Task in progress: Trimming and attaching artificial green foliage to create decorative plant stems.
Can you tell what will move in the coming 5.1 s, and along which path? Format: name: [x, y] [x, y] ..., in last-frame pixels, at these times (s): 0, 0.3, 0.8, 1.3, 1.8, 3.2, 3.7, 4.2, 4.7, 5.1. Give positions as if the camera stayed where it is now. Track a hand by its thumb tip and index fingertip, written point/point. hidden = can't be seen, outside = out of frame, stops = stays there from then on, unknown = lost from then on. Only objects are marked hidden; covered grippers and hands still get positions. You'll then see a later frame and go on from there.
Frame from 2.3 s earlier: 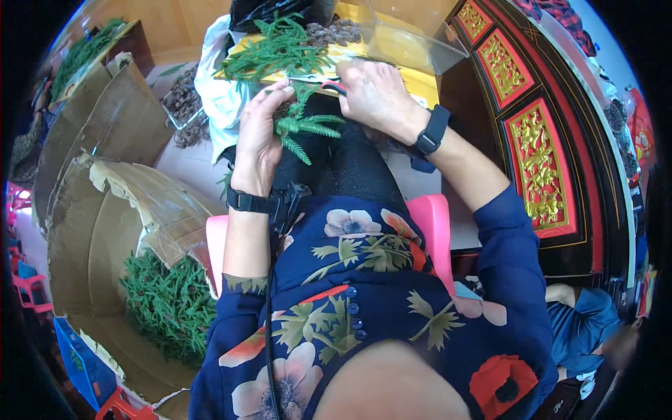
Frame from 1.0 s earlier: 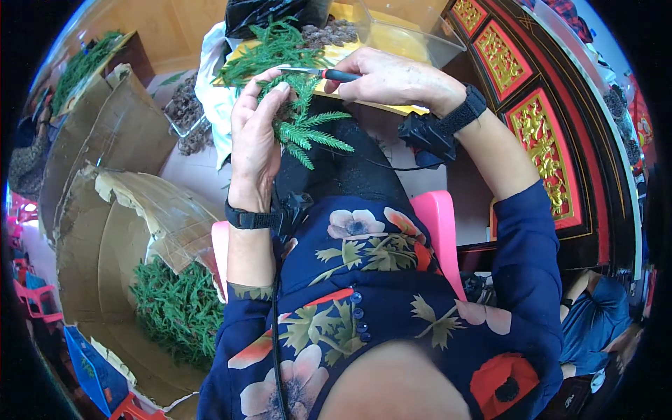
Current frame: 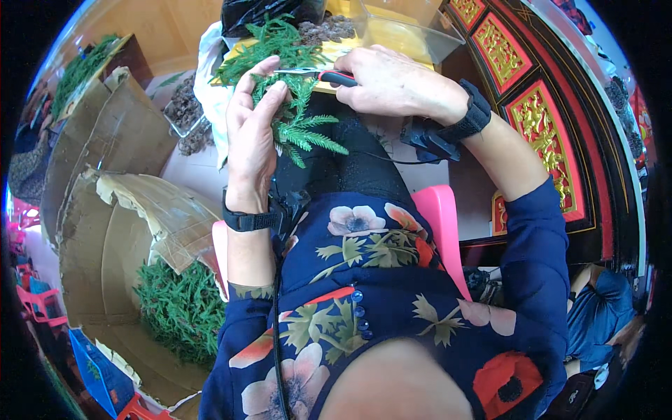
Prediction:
red-handled pliers: [321, 76] [322, 76] [328, 75] [325, 75] [342, 67] [412, 70] [425, 79] stops
green sprig with attached pine cone: [296, 124] [297, 126] [294, 126] [295, 127] [289, 120] [392, 27] [392, 27] [392, 27] [392, 27] hidden
thin brown wire: hidden hidden hidden hidden hidden hidden hidden hidden [377, 80] [388, 69]
left hand: [283, 83]/[277, 60] [285, 86]/[278, 61] [286, 83]/[274, 59] [284, 85]/[272, 61] [289, 91]/[292, 80] [313, 105]/[312, 97] [330, 112]/[326, 103] [320, 69]/[313, 65] [331, 45]/[332, 39] [329, 36]/[329, 30]
right hand: [347, 90]/[354, 81] [349, 89]/[354, 77] [349, 88]/[348, 73] [346, 88]/[344, 85] [351, 86]/[349, 82] [403, 72]/[414, 73] [374, 69]/[376, 70] [376, 71]/[374, 72] [391, 75]/[388, 74] [402, 71]/[396, 67]

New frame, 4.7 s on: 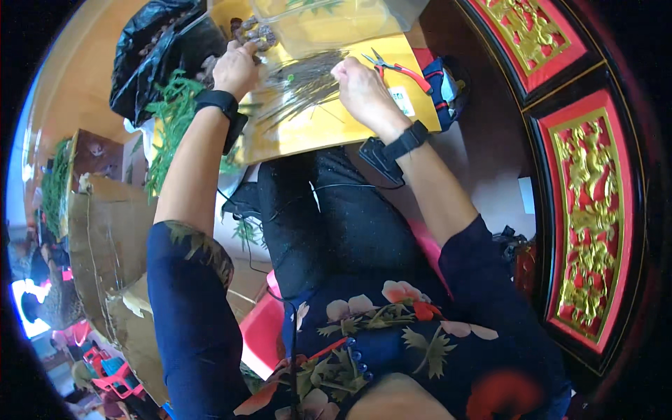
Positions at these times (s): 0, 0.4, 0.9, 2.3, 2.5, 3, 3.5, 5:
thin brown wire: [328, 89] [333, 74] [280, 93] [286, 240] [286, 237] [296, 240] [281, 252] [292, 272]
small brown pine cone: hidden [246, 46] [238, 114] [262, 222] [263, 221] [282, 234] [260, 232] [282, 280]
left hand: [253, 61]/[252, 52] [245, 53]/[242, 44] [224, 127]/[230, 109] [260, 242]/[228, 208] [262, 241]/[229, 206] [265, 239]/[259, 216] [228, 244]/[235, 219] [258, 295]/[258, 276]
right hand: [343, 75]/[339, 72] [355, 69]/[344, 63] [303, 90]/[296, 81] [310, 241]/[311, 237] [309, 239]/[313, 236] [313, 241]/[316, 238] [306, 270]/[308, 271] [317, 260]/[312, 256]

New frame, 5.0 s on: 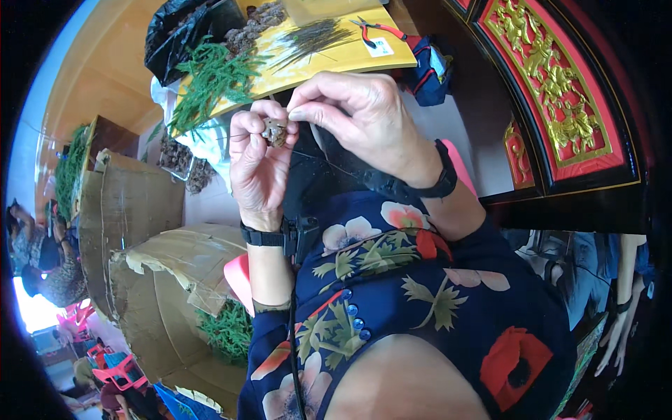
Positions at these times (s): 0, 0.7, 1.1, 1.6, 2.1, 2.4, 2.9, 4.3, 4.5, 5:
thin brown wire: [284, 119] [298, 114] [292, 97] [289, 104] [302, 100] [290, 99] [291, 119] [297, 116] [296, 111] [299, 108]
small brown pine cone: [274, 131] [289, 132] [280, 126] [292, 132] [306, 131] [291, 129] [291, 128] [286, 122] stops
left hand: [251, 141]/[254, 128] [266, 133]/[276, 127] [261, 122]/[269, 115] [280, 122]/[277, 97] [297, 126]/[312, 127] [283, 125]/[297, 130] [281, 124]/[289, 126] [291, 118]/[298, 123] [296, 119]/[291, 117] [294, 116]/[298, 117]
right hand: [304, 106]/[300, 101] [314, 101]/[307, 89] [313, 100]/[301, 95] [297, 113]/[291, 110] [302, 120]/[301, 120] [297, 113]/[296, 116] [298, 119]/[292, 109] [307, 112]/[304, 105] [309, 108]/[308, 99] [320, 94]/[309, 74]

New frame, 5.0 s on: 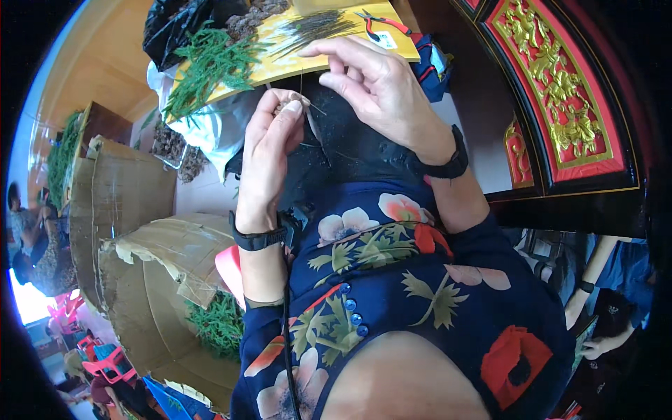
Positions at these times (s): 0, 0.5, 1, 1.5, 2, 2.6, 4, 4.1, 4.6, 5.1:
thin brown wire: [302, 94] [307, 101] [285, 79] [293, 81] [294, 75] [305, 81] [318, 123] [319, 123] [319, 127] [321, 130]
small brown pine cone: [291, 106] [300, 106] [279, 101] [289, 104] [292, 102] [299, 101] [319, 140] [319, 139] [319, 148] [323, 147]
green artificial fir sprig: hidden hidden hidden hidden hidden hidden hidden hidden [226, 62] [210, 38]
left hand: [296, 102]/[300, 103] [302, 107]/[310, 112] [286, 96]/[290, 99] [299, 96]/[305, 103] [306, 96]/[298, 96] [390, 343]/[340, 353] [215, 55]/[213, 49] [217, 62]/[216, 54] [229, 46]/[229, 41] [174, 11]/[179, 13]
right hand: [325, 81]/[315, 60] [318, 93]/[313, 82] [302, 83]/[294, 82] [307, 84]/[296, 86] [303, 82]/[296, 84] [309, 84]/[303, 89] [329, 128]/[321, 135] [328, 127]/[321, 136] [327, 136]/[322, 143] [327, 135]/[324, 143]

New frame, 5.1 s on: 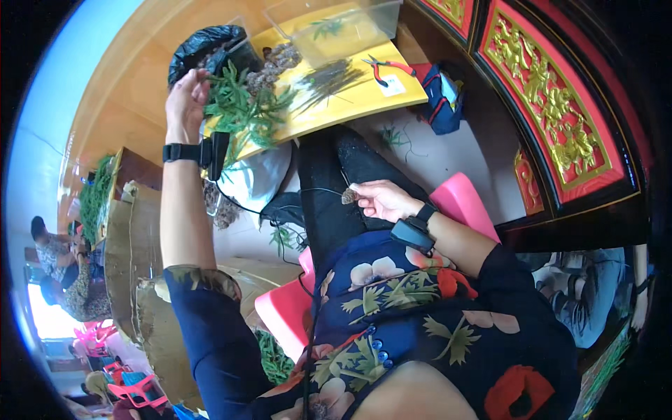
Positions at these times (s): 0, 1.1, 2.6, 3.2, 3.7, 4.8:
thin brown wire: [346, 181] [347, 146] hidden hidden hidden hidden
small brown pine cone: [350, 196] [342, 167] [368, 210] [392, 150] [380, 160] [362, 178]
green artificial fir sprig: [233, 97] [300, 108] [350, 157] [341, 147] [340, 134] [335, 134]
left hand: [195, 71]/[200, 73] [233, 132]/[240, 118] [333, 169]/[337, 158] [323, 155]/[312, 148] [319, 153]/[315, 144] [320, 154]/[322, 137]
right hand: [353, 185]/[350, 193] [350, 147]/[344, 146] [365, 201]/[364, 191] [402, 133]/[395, 132] [389, 136]/[384, 137] [364, 154]/[360, 152]

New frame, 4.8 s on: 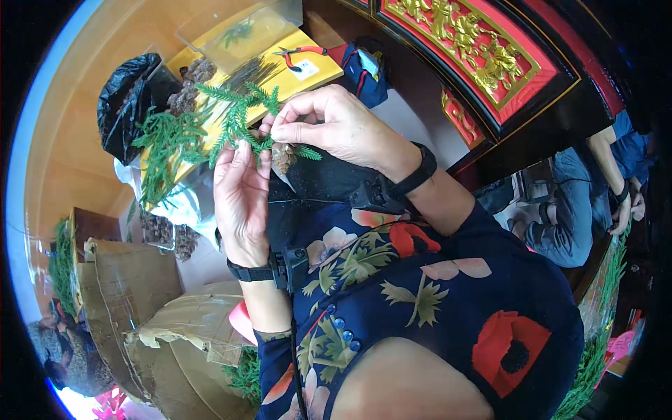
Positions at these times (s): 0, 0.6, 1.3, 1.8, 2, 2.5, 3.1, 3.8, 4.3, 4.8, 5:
small brown pine cone: [282, 157] [284, 171] [292, 176] [298, 145] [296, 141] [292, 145] [282, 145] [267, 145] [275, 137] stops
green artificial fir sprig: [247, 124] [260, 157] [255, 158] [271, 136] [268, 133] [270, 129] [269, 121] [258, 127] stops
left hand: [238, 147]/[237, 132] [195, 147]/[181, 132] [239, 148]/[240, 138] [258, 144]/[259, 133] [256, 141]/[255, 131] [251, 141]/[251, 132] [252, 140]/[259, 133] [245, 144]/[247, 135] [253, 140]/[253, 132] [262, 139]/[254, 133] [262, 138]/[254, 134]
right hand: [277, 133]/[274, 134] [279, 158]/[277, 155] [288, 164]/[297, 161] [297, 127]/[301, 126] [297, 119]/[302, 116] [287, 134]/[296, 126] [277, 132]/[285, 127] [274, 144]/[272, 130] [278, 144]/[280, 122] stops

